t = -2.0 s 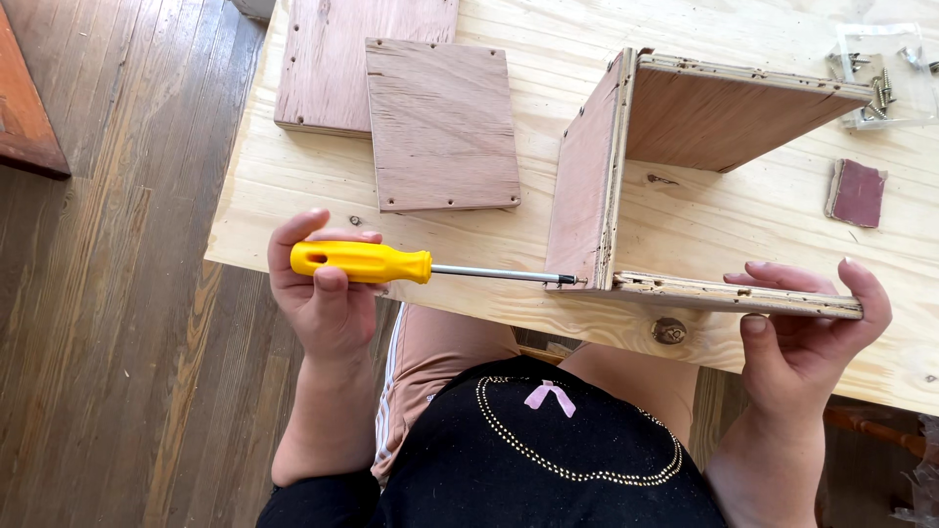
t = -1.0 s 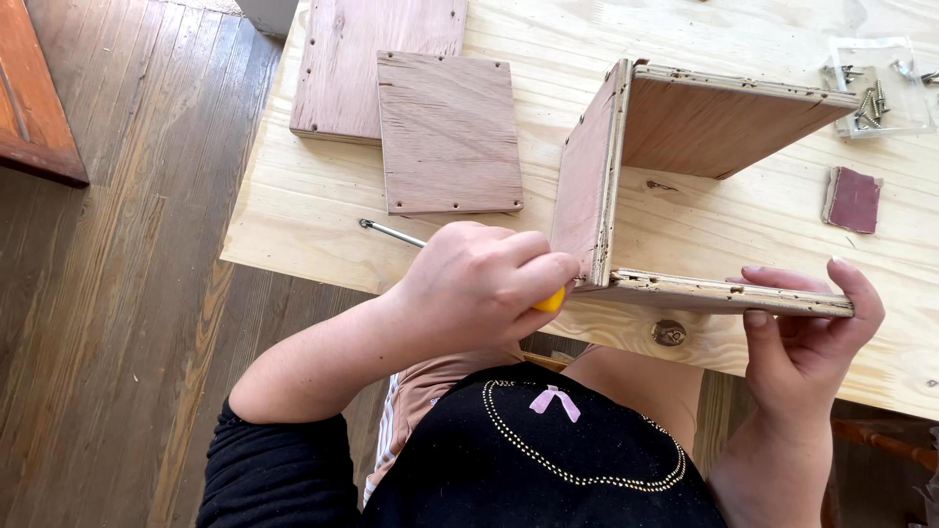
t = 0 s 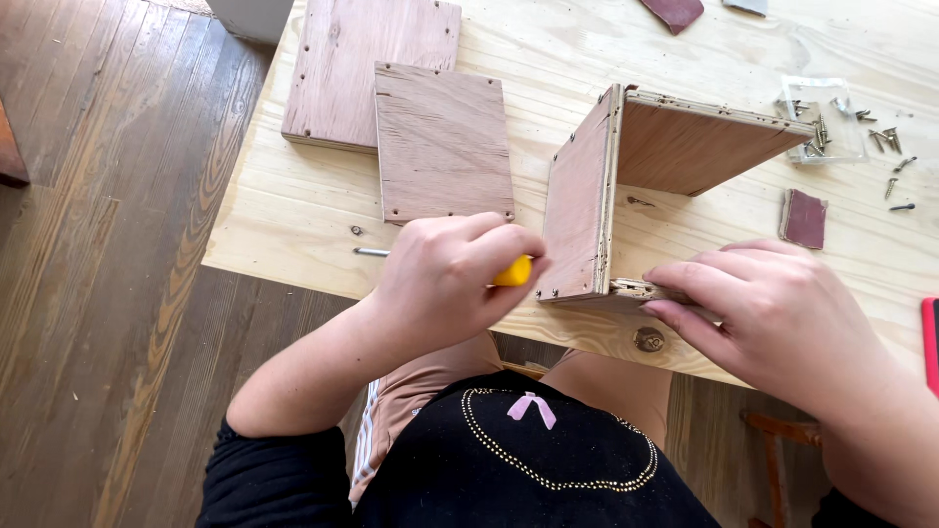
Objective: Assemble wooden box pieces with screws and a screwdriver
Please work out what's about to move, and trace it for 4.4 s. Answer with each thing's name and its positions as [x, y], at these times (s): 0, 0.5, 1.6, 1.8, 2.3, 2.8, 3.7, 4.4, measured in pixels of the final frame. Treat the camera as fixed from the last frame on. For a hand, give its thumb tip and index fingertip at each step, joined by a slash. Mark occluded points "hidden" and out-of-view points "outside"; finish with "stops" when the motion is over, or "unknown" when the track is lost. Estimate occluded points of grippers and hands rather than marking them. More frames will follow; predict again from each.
yellow-handled screwdriver: [477, 267] [451, 250] [505, 189] stops
plywood panel with chipped edges: [668, 299] [704, 303] [704, 307] [704, 307] [702, 307] [704, 310] [730, 308] [723, 312]
left hand: [543, 259]/[528, 257] [395, 235]/[430, 203] [551, 307]/[541, 275] [549, 278]/[533, 287] [546, 277]/[527, 287] [563, 299]/[524, 281] [570, 301]/[548, 273] [683, 280]/[675, 285]
right hand: [654, 305]/[660, 284] [839, 346]/[893, 285] [691, 317]/[727, 282] [690, 316]/[725, 281] [688, 316]/[721, 280] [688, 316]/[718, 280] [724, 321]/[744, 290] [724, 324]/[734, 310]

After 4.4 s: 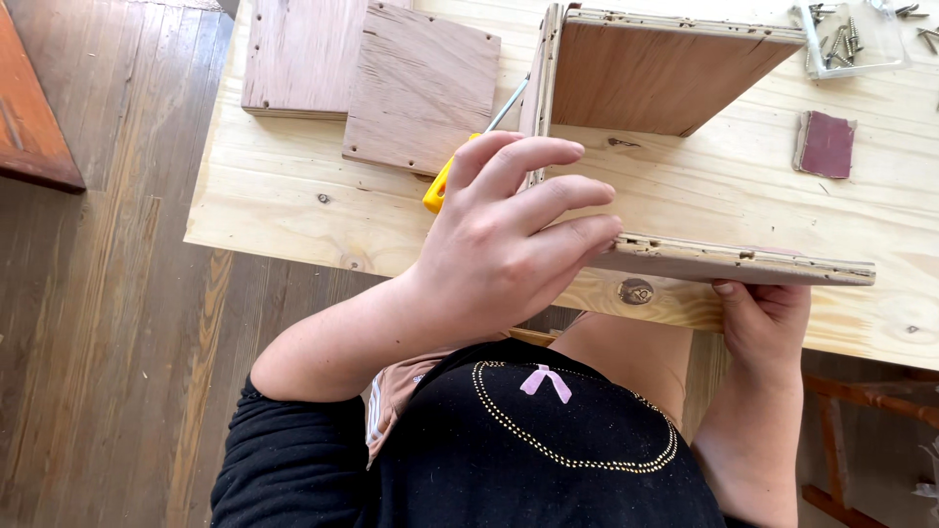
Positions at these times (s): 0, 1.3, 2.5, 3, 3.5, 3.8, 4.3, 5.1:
plywood panel with chipped edges: [726, 264] [731, 286] [721, 289] [737, 261] [743, 252] [734, 245] [724, 246] [700, 246]
small wood chip: hidden hidden hidden hidden [373, 45] [307, 153] [309, 167] [311, 186]
left hand: [612, 224]/[609, 231] [714, 249]/[723, 262] [757, 222]/[760, 230] [753, 127]/[761, 133] [365, 53]/[378, 8] [307, 159]/[308, 140] [327, 177]/[270, 141] [436, 233]/[428, 222]
right hand: [724, 277]/[736, 261] [741, 292]/[740, 271] [742, 287]/[733, 245] [768, 280]/[768, 236] [769, 283]/[771, 238] [757, 280]/[770, 234] [747, 280]/[766, 227] [723, 279]/[752, 230]

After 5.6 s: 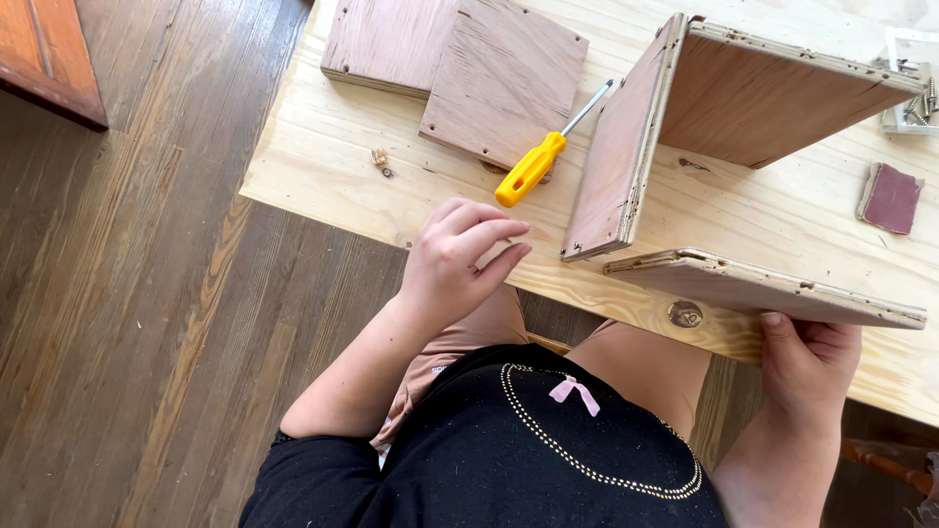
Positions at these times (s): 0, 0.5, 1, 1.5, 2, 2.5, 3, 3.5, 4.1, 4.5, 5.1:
yellow-handled screwdriver: [553, 144] [553, 144] [553, 144] [553, 144] [553, 144] [554, 142] [445, 253] [457, 250] [455, 246] [452, 226] [455, 237]
plywood panel with chipped edges: [763, 290] [752, 283] [756, 282] [749, 283] [745, 283] [742, 283] [738, 283] stops
left hand: [528, 244]/[524, 230] [563, 266]/[564, 236] [560, 258]/[570, 239] [561, 257]/[570, 243] [562, 258]/[570, 239] [542, 176]/[539, 135] [407, 244]/[414, 239] [420, 242]/[424, 237] [424, 257]/[408, 245] [438, 236]/[425, 207] [451, 244]/[425, 242]
right hand: [774, 311]/[806, 274] [757, 308]/[793, 258] [755, 306]/[796, 253] [745, 307]/[788, 255] [745, 303]/[775, 260] [746, 303]/[769, 267] [748, 302]/[777, 260] [750, 304]/[781, 260] [748, 302]/[776, 251] [745, 299]/[762, 254] [749, 298]/[771, 254]

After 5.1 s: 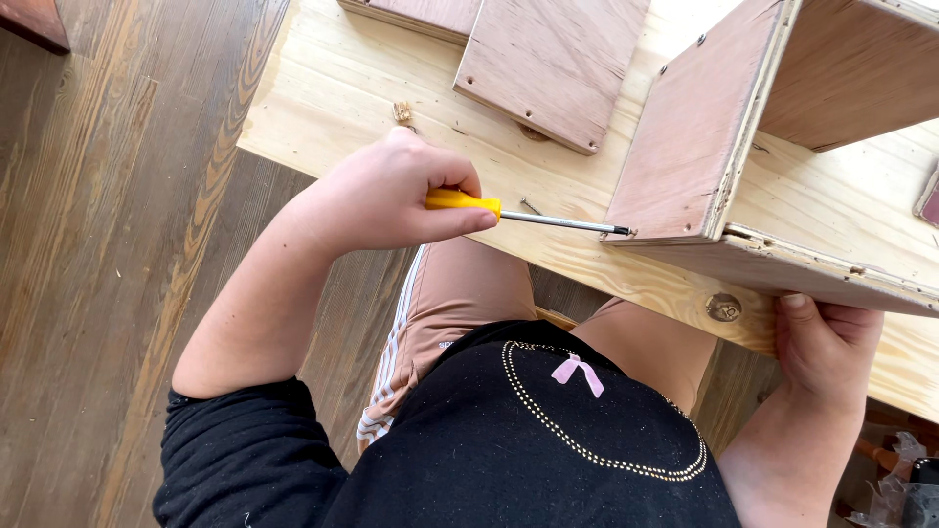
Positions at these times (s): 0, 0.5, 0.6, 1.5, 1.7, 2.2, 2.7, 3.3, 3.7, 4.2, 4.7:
yellow-handled screwdriver: [490, 211] [491, 208] [496, 203] [495, 205] [489, 215] [495, 210] [500, 214] [513, 202] [513, 186] [486, 214] [490, 212]
left hand: [489, 222]/[457, 215] [484, 208]/[447, 211] [487, 216]/[468, 191] [479, 204]/[483, 190] [494, 226]/[485, 225] [489, 228]/[469, 195] [495, 228]/[516, 213] [498, 216]/[516, 195] [508, 176]/[511, 174] [478, 217]/[482, 202] [485, 213]/[487, 206]

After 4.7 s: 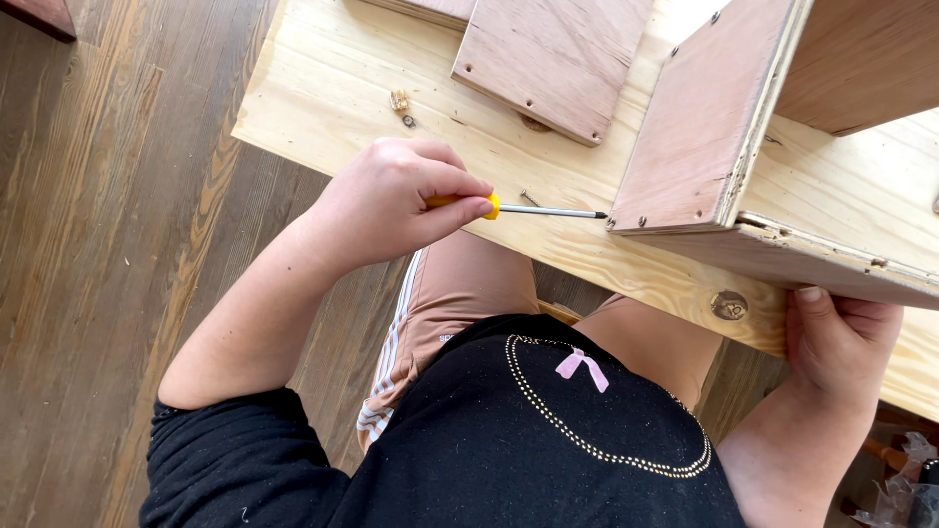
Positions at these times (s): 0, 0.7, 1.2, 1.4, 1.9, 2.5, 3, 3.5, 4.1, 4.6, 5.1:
yellow-handled screwdriver: [490, 205] [503, 197] [503, 200] [501, 208] [513, 200] [404, 47] [518, 205] [592, 192] [619, 175] [612, 186] [558, 152]
metal screw: [531, 199] [531, 199] [531, 199] [531, 199] [531, 199] [531, 199] [537, 203] [649, 225] [681, 202] [683, 207] [679, 210]
left hand: [486, 206]/[488, 199] [495, 205]/[480, 186] [502, 224]/[497, 162] [505, 218]/[460, 206] [509, 173]/[482, 203] [422, 73]/[380, 17] [507, 198]/[516, 194] [626, 214]/[605, 209] [664, 202]/[661, 187] [669, 208]/[666, 197] [563, 187]/[547, 131]
right hand: [808, 284]/[842, 233] [805, 284]/[842, 235] [807, 286]/[839, 242] [804, 285]/[838, 241] [806, 285]/[838, 240] [805, 288]/[827, 247] [804, 284]/[824, 241] [806, 283]/[841, 228] [812, 283]/[843, 226] [815, 282]/[833, 235] [815, 285]/[839, 235]

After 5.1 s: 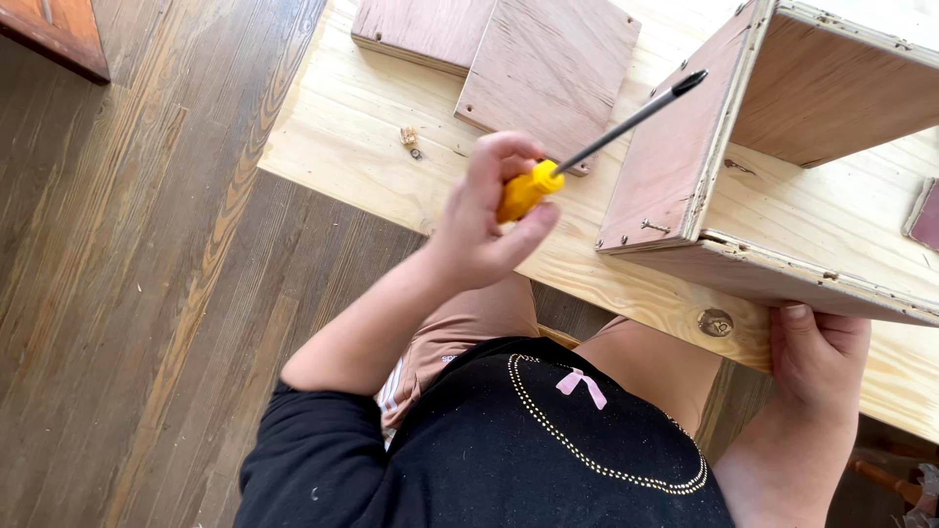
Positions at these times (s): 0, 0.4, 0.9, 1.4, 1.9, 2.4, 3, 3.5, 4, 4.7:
yellow-handled screwdriver: [547, 177] [496, 208] [498, 206] [493, 209] [522, 186] [519, 180] [518, 203] [513, 196] [517, 207] [485, 192]
metal screw: [656, 227] [656, 231] [656, 231] [662, 234] [670, 237] [666, 239] [667, 237] [661, 238] [654, 236] [632, 234]
left hand: [552, 209]/[537, 160] [488, 211]/[486, 196] [490, 210]/[493, 196] [461, 222]/[465, 190] [412, 134]/[440, 135] [422, 154]/[428, 102] [417, 173]/[431, 159] [414, 188]/[440, 100] [402, 218]/[421, 126] [382, 182]/[357, 84]
right hand: [795, 301]/[815, 255] [793, 302]/[802, 270] [793, 304]/[803, 268] [796, 304]/[810, 263] [794, 306]/[812, 267] [794, 306]/[814, 263] [799, 303]/[819, 255] [796, 304]/[812, 266] [792, 304]/[808, 265] [788, 304]/[795, 277]

